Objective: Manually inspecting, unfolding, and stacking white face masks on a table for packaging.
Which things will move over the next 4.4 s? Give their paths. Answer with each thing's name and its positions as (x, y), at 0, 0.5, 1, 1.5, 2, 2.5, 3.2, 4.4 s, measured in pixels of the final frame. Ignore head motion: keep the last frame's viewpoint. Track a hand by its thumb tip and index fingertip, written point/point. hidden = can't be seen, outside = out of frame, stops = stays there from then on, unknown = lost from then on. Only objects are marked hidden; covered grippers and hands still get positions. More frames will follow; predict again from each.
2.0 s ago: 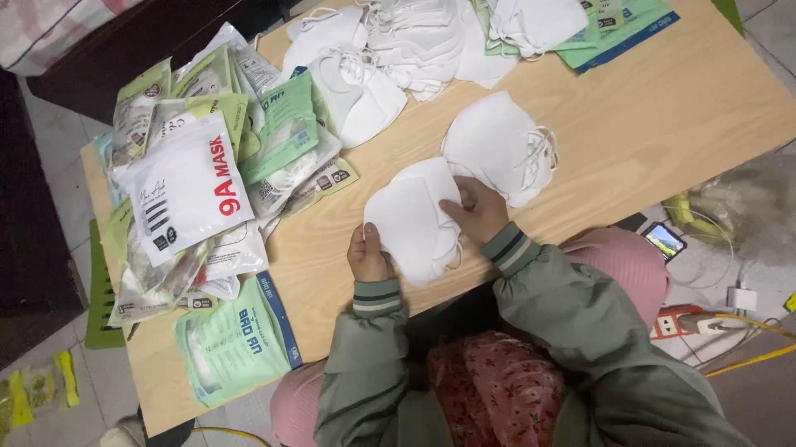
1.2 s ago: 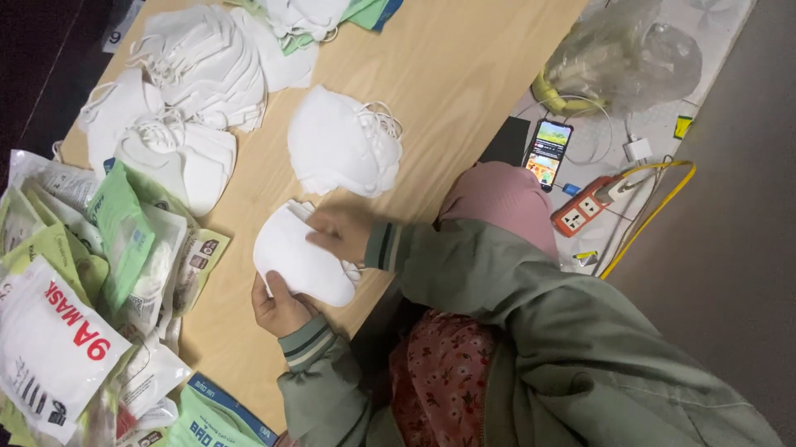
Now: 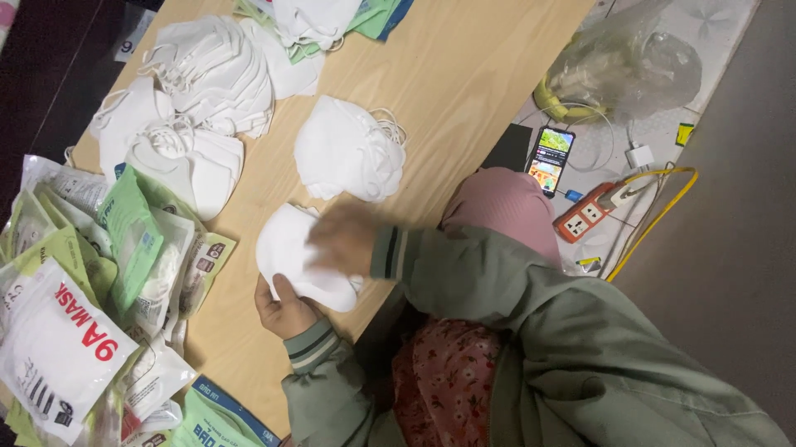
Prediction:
white folded mask: (346, 148) (331, 142) (309, 173) (310, 266) (310, 266) hidden hidden hidden
white folded mask: hidden hidden hidden (328, 152) (336, 146) (303, 262) (312, 259) hidden
left hand: (277, 276)/(264, 269) (277, 279)/(268, 271) (275, 279)/(269, 269) (283, 277)/(275, 272) (277, 282)/(252, 275) (263, 291)/(275, 274) (279, 281)/(272, 278) (277, 280)/(256, 274)
right hand: (310, 265)/(306, 252) (370, 174)/(363, 165) (342, 190)/(336, 185) (326, 227)/(322, 211) (366, 189)/(360, 183) (323, 269)/(315, 259) (362, 168)/(360, 163) (354, 185)/(347, 180)

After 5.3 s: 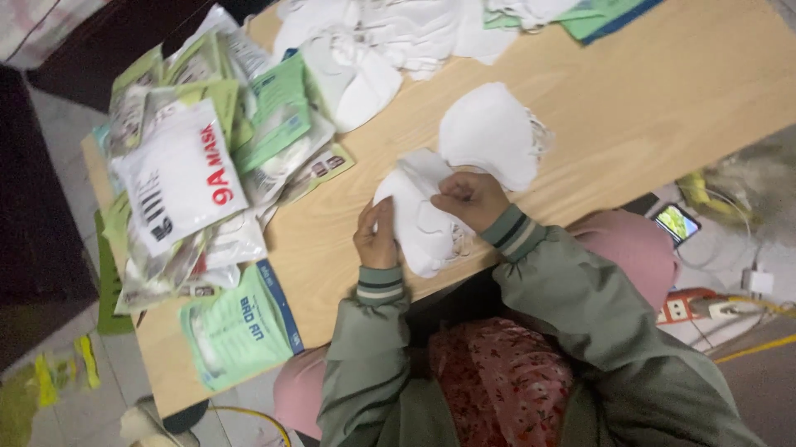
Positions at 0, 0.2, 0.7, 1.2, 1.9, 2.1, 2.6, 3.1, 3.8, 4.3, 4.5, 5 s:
white folded mask: (425, 189) (423, 190) (420, 200) (415, 203) (424, 204) (424, 204) (424, 204) hidden hidden hidden hidden hidden
white folded mask: (489, 134) (489, 134) (489, 134) (489, 134) (489, 134) (489, 134) (485, 135) (426, 188) (418, 215) hidden hidden hidden
white folded mask: hidden hidden hidden hidden hidden hidden hidden hidden (481, 163) (476, 154) (454, 195) (391, 217)
left hand: (385, 206)/(386, 201) (391, 200)/(391, 196) (391, 203)/(393, 198) (383, 218)/(389, 210) (368, 222)/(375, 205) (396, 222)/(370, 202) (397, 225)/(395, 212) (386, 221)/(393, 213) (396, 217)/(398, 215) (365, 206)/(355, 194) (360, 201)/(352, 179) (355, 205)/(329, 172)
right hand: (433, 198)/(442, 193) (426, 204)/(433, 198) (431, 199)/(434, 203) (432, 204)/(437, 203) (485, 157)/(496, 137) (498, 166)/(524, 123) (516, 153)/(531, 123) (458, 195)/(465, 190) (469, 145)/(491, 101) (484, 111)/(477, 100) (452, 136)/(447, 119) (471, 122)/(467, 97)

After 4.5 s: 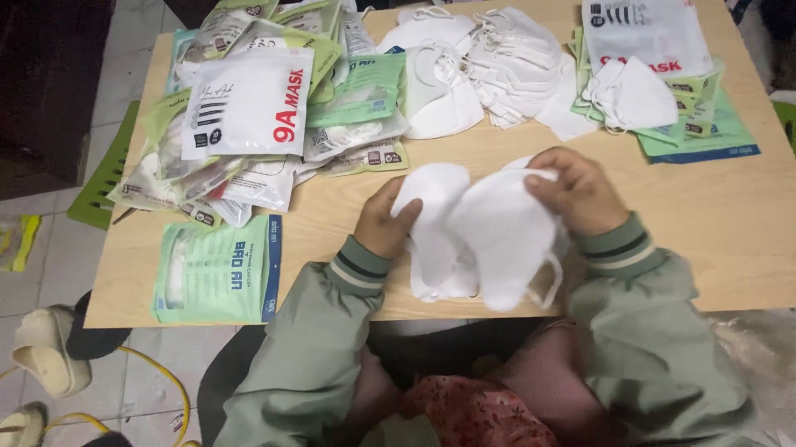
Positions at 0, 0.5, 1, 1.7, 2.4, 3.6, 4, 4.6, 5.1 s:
bunch of white masks: (432, 214) (437, 221) (439, 211) (438, 210) (443, 208) (444, 194) (439, 181) (429, 182) (452, 209)
white folded mask: (504, 230) (438, 224) (439, 213) hidden hidden hidden hidden hidden hidden
white folded mask: hidden (524, 201) (535, 195) (474, 203) hidden hidden hidden hidden hidden
white folded mask: hidden hidden hidden hidden hidden (486, 194) (448, 188) (432, 186) hidden
white folded mask: hidden hidden hidden hidden hidden hidden (524, 202) (539, 165) (490, 193)
left hand: (419, 196)/(419, 174) (411, 198)/(404, 158) (414, 188)/(429, 176) (439, 168)/(439, 166) (450, 171)/(449, 175) (449, 169)/(433, 162) (416, 169)/(419, 161) (396, 170)/(410, 156) (440, 178)/(439, 171)
right hand: (528, 177)/(529, 161) (534, 178)/(540, 156) (547, 182)/(558, 160) (510, 180)/(509, 181) (516, 170)/(510, 176) (519, 169)/(518, 159) (530, 172)/(545, 156) (574, 145)/(577, 139) (516, 171)/(525, 147)

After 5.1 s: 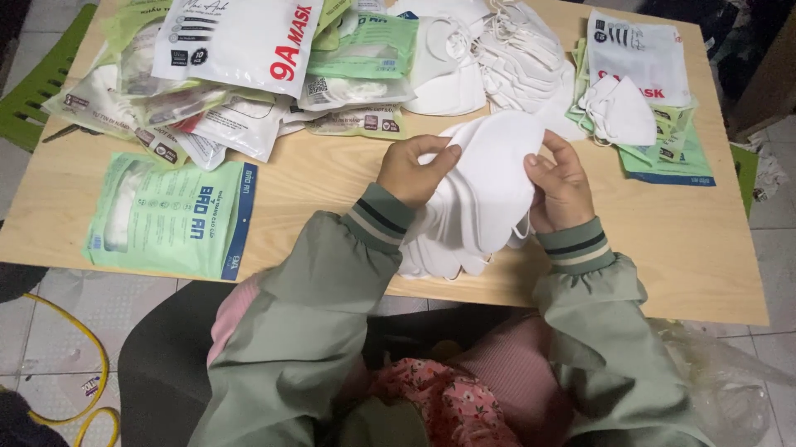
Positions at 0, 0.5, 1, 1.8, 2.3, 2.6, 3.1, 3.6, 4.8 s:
bunch of white masks: (460, 184) (470, 175) (472, 157) (476, 162) (484, 197) (463, 152) (468, 163) (455, 174) (447, 184)
white folded mask: (500, 174) (479, 190) hidden hidden hidden hidden hidden hidden hidden
white folded mask: hidden hidden (515, 201) (538, 176) (491, 193) (468, 152) (473, 159) hidden hidden
white folded mask: hidden hidden hidden hidden hidden (517, 198) (526, 192) (504, 180) (449, 181)
left hand: (455, 149)/(452, 143) (435, 144)/(435, 142) (438, 145)/(443, 142) (445, 162)/(447, 169) (492, 176)/(471, 179) (440, 145)/(432, 110) (436, 149)/(451, 133) (472, 152)/(455, 149) (423, 151)/(426, 155)
right hand: (529, 156)/(540, 134) (566, 142)/(570, 141) (549, 152)/(556, 148) (589, 141)/(600, 140) (529, 152)/(536, 150) (533, 152)/(541, 144) (537, 178)/(543, 174) (527, 159)/(527, 154) (554, 150)/(552, 138)

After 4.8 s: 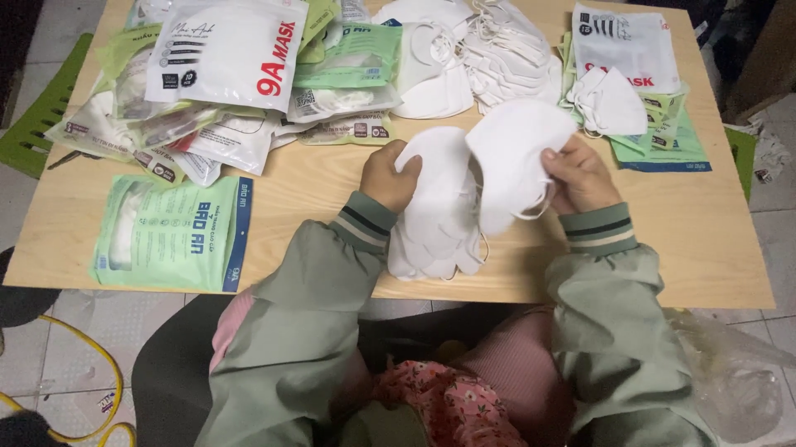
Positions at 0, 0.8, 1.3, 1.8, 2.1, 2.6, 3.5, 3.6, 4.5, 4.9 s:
stack of white masks: (434, 251) (422, 210) (511, 184) (526, 193) stops
bunch of white masks: (438, 186) (383, 116) (408, 143) (419, 162) (427, 174) (453, 188) (456, 197) (446, 193) (435, 178) (426, 173)
white folded mask: (516, 159) (385, 116) (411, 146) (422, 161) hidden hidden hidden hidden hidden hidden
white folded mask: hidden hidden hidden (527, 147) (476, 155) (461, 185) hidden hidden hidden hidden
white folded mask: hidden hidden hidden hidden hidden hidden hidden (521, 190) (481, 172) (429, 175)
left hand: (411, 156)/(415, 160) (346, 105)/(332, 68) (376, 129)/(382, 103) (399, 140)/(406, 123) (435, 143)/(418, 138) (434, 164)/(438, 153) (439, 158)/(437, 152) (424, 160)/(424, 137) (445, 148)/(429, 147) (406, 159)/(400, 118)
right hand: (538, 148)/(537, 135) (406, 260)/(403, 218) (525, 189)/(522, 170) (533, 165)/(534, 158) (499, 172)/(499, 166) (477, 179)/(502, 143) (500, 167)/(502, 161) (501, 168)/(511, 150) (491, 180)/(484, 172) (512, 194)/(519, 171)

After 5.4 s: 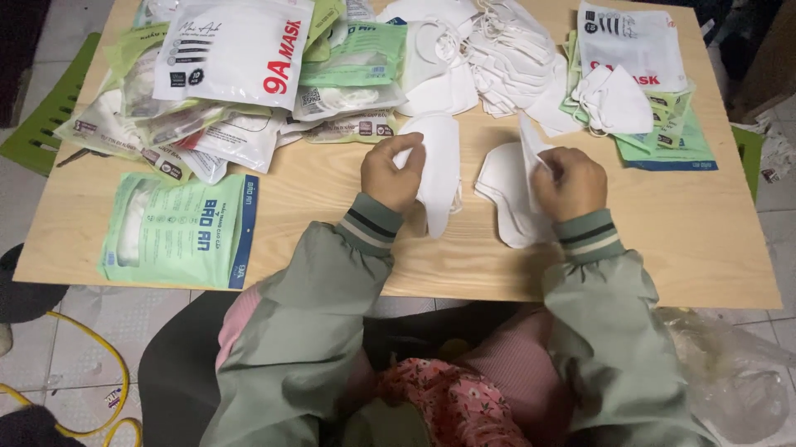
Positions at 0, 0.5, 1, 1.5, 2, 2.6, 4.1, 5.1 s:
bunch of white masks: (433, 170) (435, 174) (428, 173) (439, 186) (435, 176) (432, 173) (436, 188) (435, 209)
white folded mask: (535, 159) (450, 196) (432, 177) hidden hidden hidden hidden hidden
white folded mask: hidden (542, 175) (526, 179) (451, 199) (441, 184) (439, 183) hidden hidden
white folded mask: hidden hidden hidden hidden hidden hidden (469, 227) (437, 218)
left hand: (417, 150)/(422, 138) (415, 159)/(420, 134) (407, 153)/(419, 141) (421, 163)/(425, 152) (406, 151)/(415, 130) (405, 155)/(419, 143) (418, 170)/(427, 158) (409, 183)/(408, 172)
right hand: (540, 166)/(541, 160) (477, 188)/(480, 173) (530, 183)/(531, 174) (446, 218)/(442, 198) (520, 204)/(524, 184) (548, 183)/(543, 185) (467, 225)/(465, 171) (533, 170)/(556, 155)

